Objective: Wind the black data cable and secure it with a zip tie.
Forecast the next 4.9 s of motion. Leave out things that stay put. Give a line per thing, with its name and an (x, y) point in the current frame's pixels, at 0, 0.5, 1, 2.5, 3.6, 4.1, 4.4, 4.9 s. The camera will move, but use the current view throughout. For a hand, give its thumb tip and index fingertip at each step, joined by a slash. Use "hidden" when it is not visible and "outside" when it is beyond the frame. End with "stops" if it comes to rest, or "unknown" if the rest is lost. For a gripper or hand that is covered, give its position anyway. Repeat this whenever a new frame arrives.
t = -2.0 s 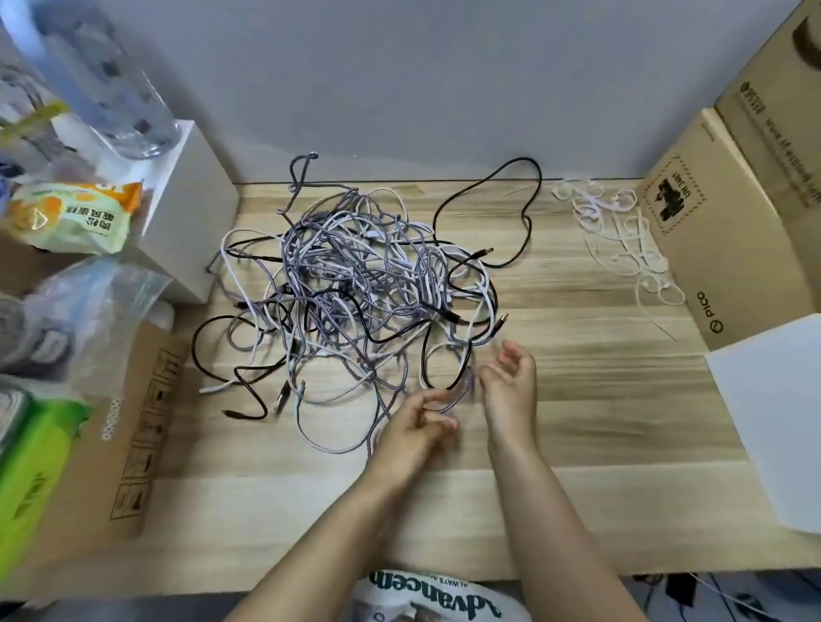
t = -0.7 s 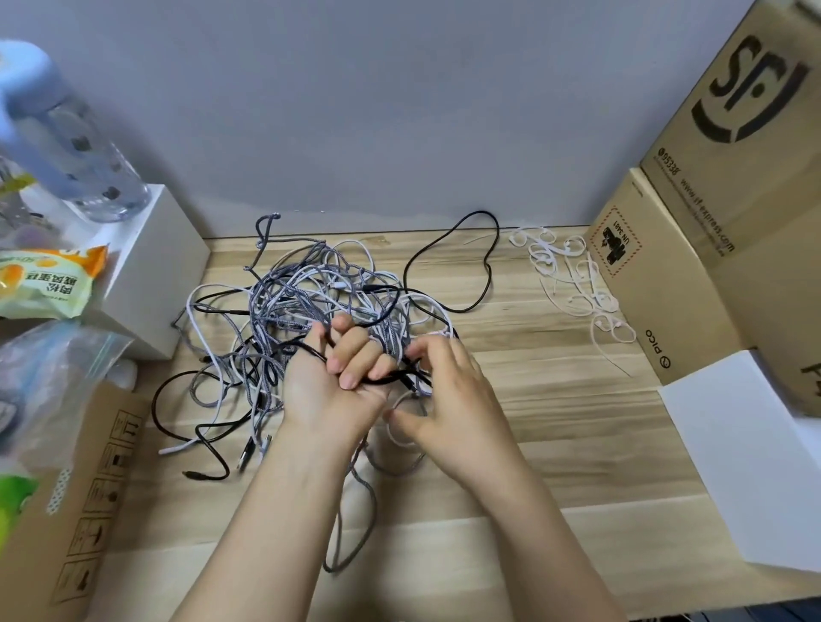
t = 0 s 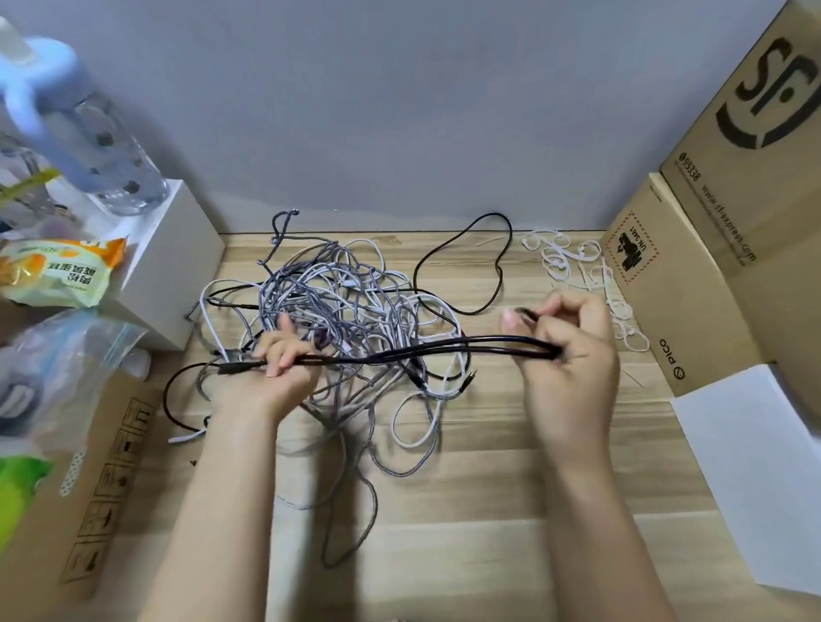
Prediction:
black data cable: (423, 349) (438, 381) (526, 375) (534, 495) (524, 469) (441, 395) (479, 424) (474, 412)
left hand: (273, 336)/(283, 306) (381, 287)/(412, 296) (379, 331)/(379, 319) unknown
right hand: (493, 313)/(517, 357) (411, 386)/(403, 313) (521, 384)/(535, 417) (400, 396)/(380, 383) (475, 354)/(457, 346) (440, 418)/(447, 434) (452, 440)/(464, 426) (478, 364)/(461, 342)

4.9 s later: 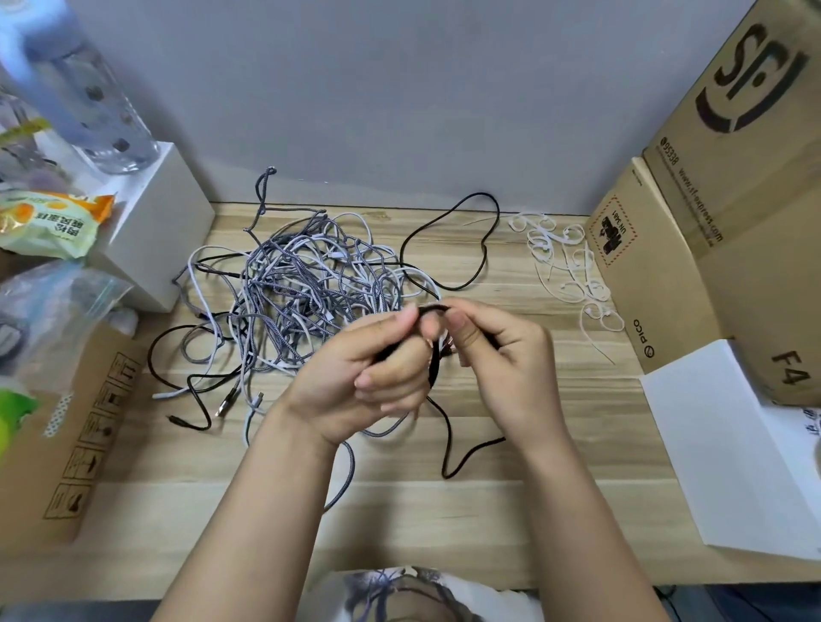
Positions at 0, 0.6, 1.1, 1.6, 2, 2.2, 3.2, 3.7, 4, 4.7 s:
black data cable: (434, 353) (387, 339) (406, 368) (399, 336) (405, 324) (410, 365) (414, 307) (423, 376) (433, 392) (440, 326)
left hand: (437, 307)/(468, 332) (397, 279)/(430, 293) (436, 319)/(428, 412) (363, 230)/(410, 222) (421, 332)/(432, 333) (447, 317)/(412, 392) (453, 324)/(461, 329) (458, 307)/(454, 407) (494, 336)/(450, 437) (467, 268)/(459, 338)
right hand: (443, 313)/(428, 293) (391, 368)/(394, 368) (415, 337)/(432, 334) (402, 354)/(388, 357) (404, 366)/(401, 364) (420, 357)/(428, 357) (400, 388)/(415, 390) (421, 365)/(456, 329) (436, 378)/(426, 381) (441, 290)/(452, 343)

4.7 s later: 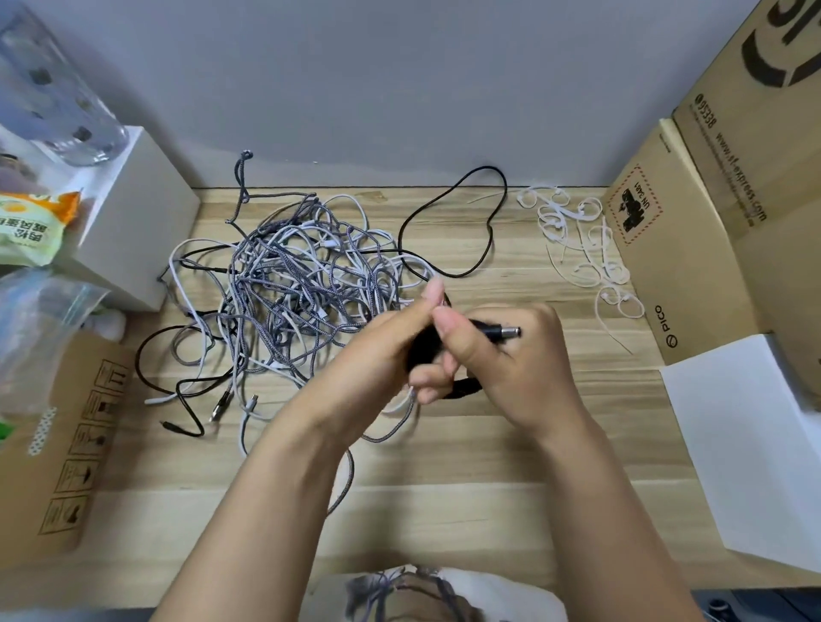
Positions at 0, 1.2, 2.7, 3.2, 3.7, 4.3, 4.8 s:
black data cable: (430, 349) (428, 321) (414, 338) (413, 316) (422, 318) (427, 324) (417, 295)
white zip tie: hidden hidden (467, 469) (478, 325) (452, 480) (482, 521) (463, 480)
left hand: (460, 281)/(450, 367) (413, 299)/(412, 332) (425, 339)/(422, 369) (420, 318)/(429, 346) (441, 332)/(415, 345) (439, 334)/(411, 360) (406, 302)/(440, 315)
right hand: (429, 309)/(446, 362) (488, 358)/(473, 344) (452, 335)/(431, 324) (467, 311)/(482, 367) (435, 362)/(470, 411) (438, 345)/(451, 414) (431, 352)/(482, 399)

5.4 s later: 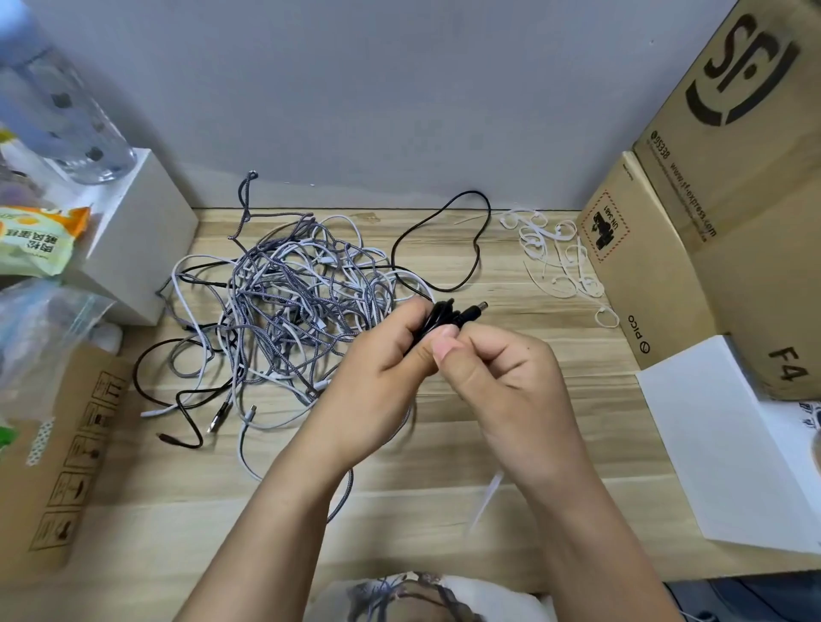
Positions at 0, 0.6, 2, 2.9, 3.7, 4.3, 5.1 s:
black data cable: (443, 317) (444, 310) (433, 303) hidden hidden (471, 414) (457, 369)
white zip tie: (491, 490) (513, 493) (433, 334) (491, 447) (461, 350) (471, 363) (463, 311)
left hand: (459, 333)/(433, 352) (449, 323)/(483, 336) (437, 305)/(463, 324) (488, 404)/(465, 422) (450, 385)/(452, 425) (468, 366)/(463, 391) (441, 334)/(442, 377)
right hand: (432, 341)/(458, 405) (432, 351)/(411, 384) (452, 345)/(452, 396) (436, 341)/(463, 357) (484, 341)/(461, 366) (532, 300)/(533, 309) (497, 343)/(475, 370)

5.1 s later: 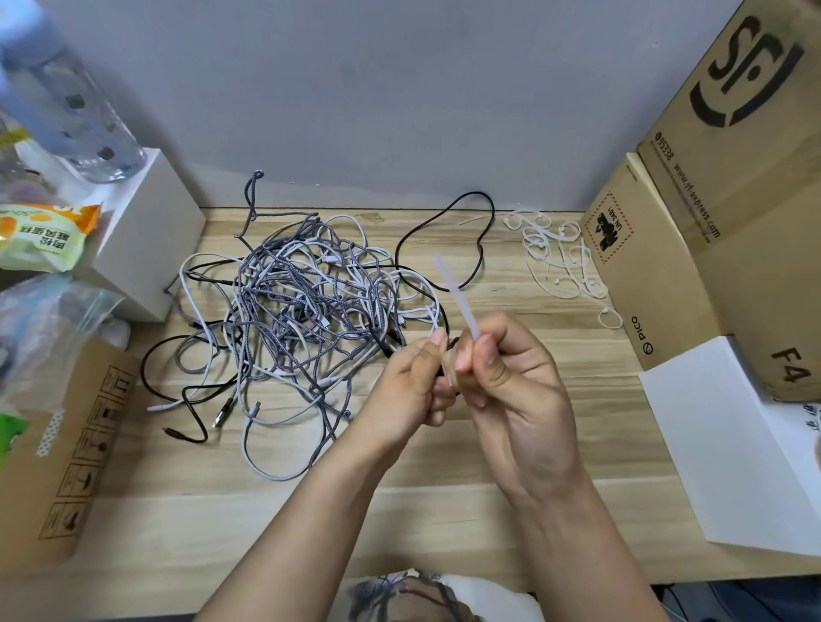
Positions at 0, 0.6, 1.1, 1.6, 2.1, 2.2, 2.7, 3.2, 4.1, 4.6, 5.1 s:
black data cable: (458, 370) (446, 343) (445, 364) (448, 374) (450, 375) (453, 376) (464, 379) (444, 373) (431, 396) (486, 435) (515, 377)
white zip tie: (462, 305) (505, 311) (498, 353) (468, 376) (464, 388) (465, 391) (470, 386) (472, 368) (472, 427) (423, 378) (481, 374)
left hand: (443, 331)/(443, 373) (471, 334)/(434, 363) (477, 367)/(468, 382) (487, 393)/(458, 398) (493, 402)/(481, 408) (492, 403)/(479, 411) (498, 402)/(459, 407) (482, 390)/(468, 360) (463, 418)/(456, 401) (496, 448)/(486, 436) (470, 369)/(460, 358)
right hand: (495, 337)/(473, 364) (540, 313)/(546, 365) (527, 349)/(556, 387) (480, 378)/(520, 397) (475, 382)/(516, 403) (477, 379)/(517, 405) (474, 368)/(506, 404) (469, 349)/(486, 374) (446, 383)/(453, 387) (442, 360)/(442, 349) (482, 387)/(480, 368)

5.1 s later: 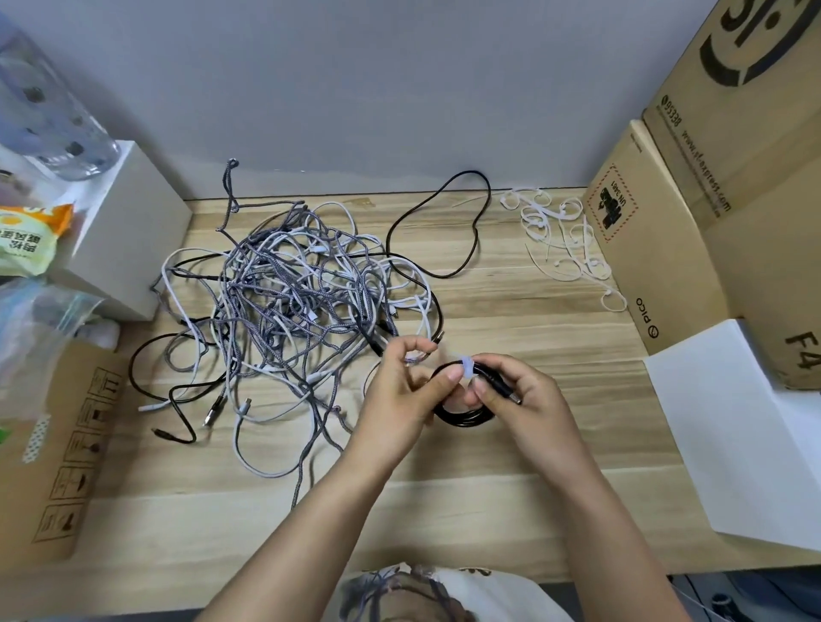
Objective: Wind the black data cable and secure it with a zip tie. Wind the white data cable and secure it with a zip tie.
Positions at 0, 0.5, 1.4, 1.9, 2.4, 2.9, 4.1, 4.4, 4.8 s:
black data cable: (468, 394) (546, 359) (513, 366) stops
white zip tie: (466, 369) (532, 360) (530, 360) (530, 360) (530, 360) hidden hidden hidden hidden
white data cable: (413, 308) (413, 308) (413, 308) (404, 332) (415, 360) (389, 367) (350, 276) (346, 312) (372, 295)
left hand: (455, 365)/(444, 353) (493, 343)/(517, 362) (420, 393)/(432, 388) (401, 354)/(438, 362) (373, 342)/(380, 333) (436, 341)/(444, 330) (358, 241)/(359, 233) (360, 210)/(364, 207) (396, 225)/(422, 222)
right hand: (469, 382)/(465, 363) (529, 372)/(532, 356) (442, 350)/(441, 330) (417, 308)/(407, 320) (471, 288)/(455, 311) (412, 328)/(409, 353) (351, 287)/(379, 326) (353, 260)/(393, 333) (384, 271)/(387, 266)

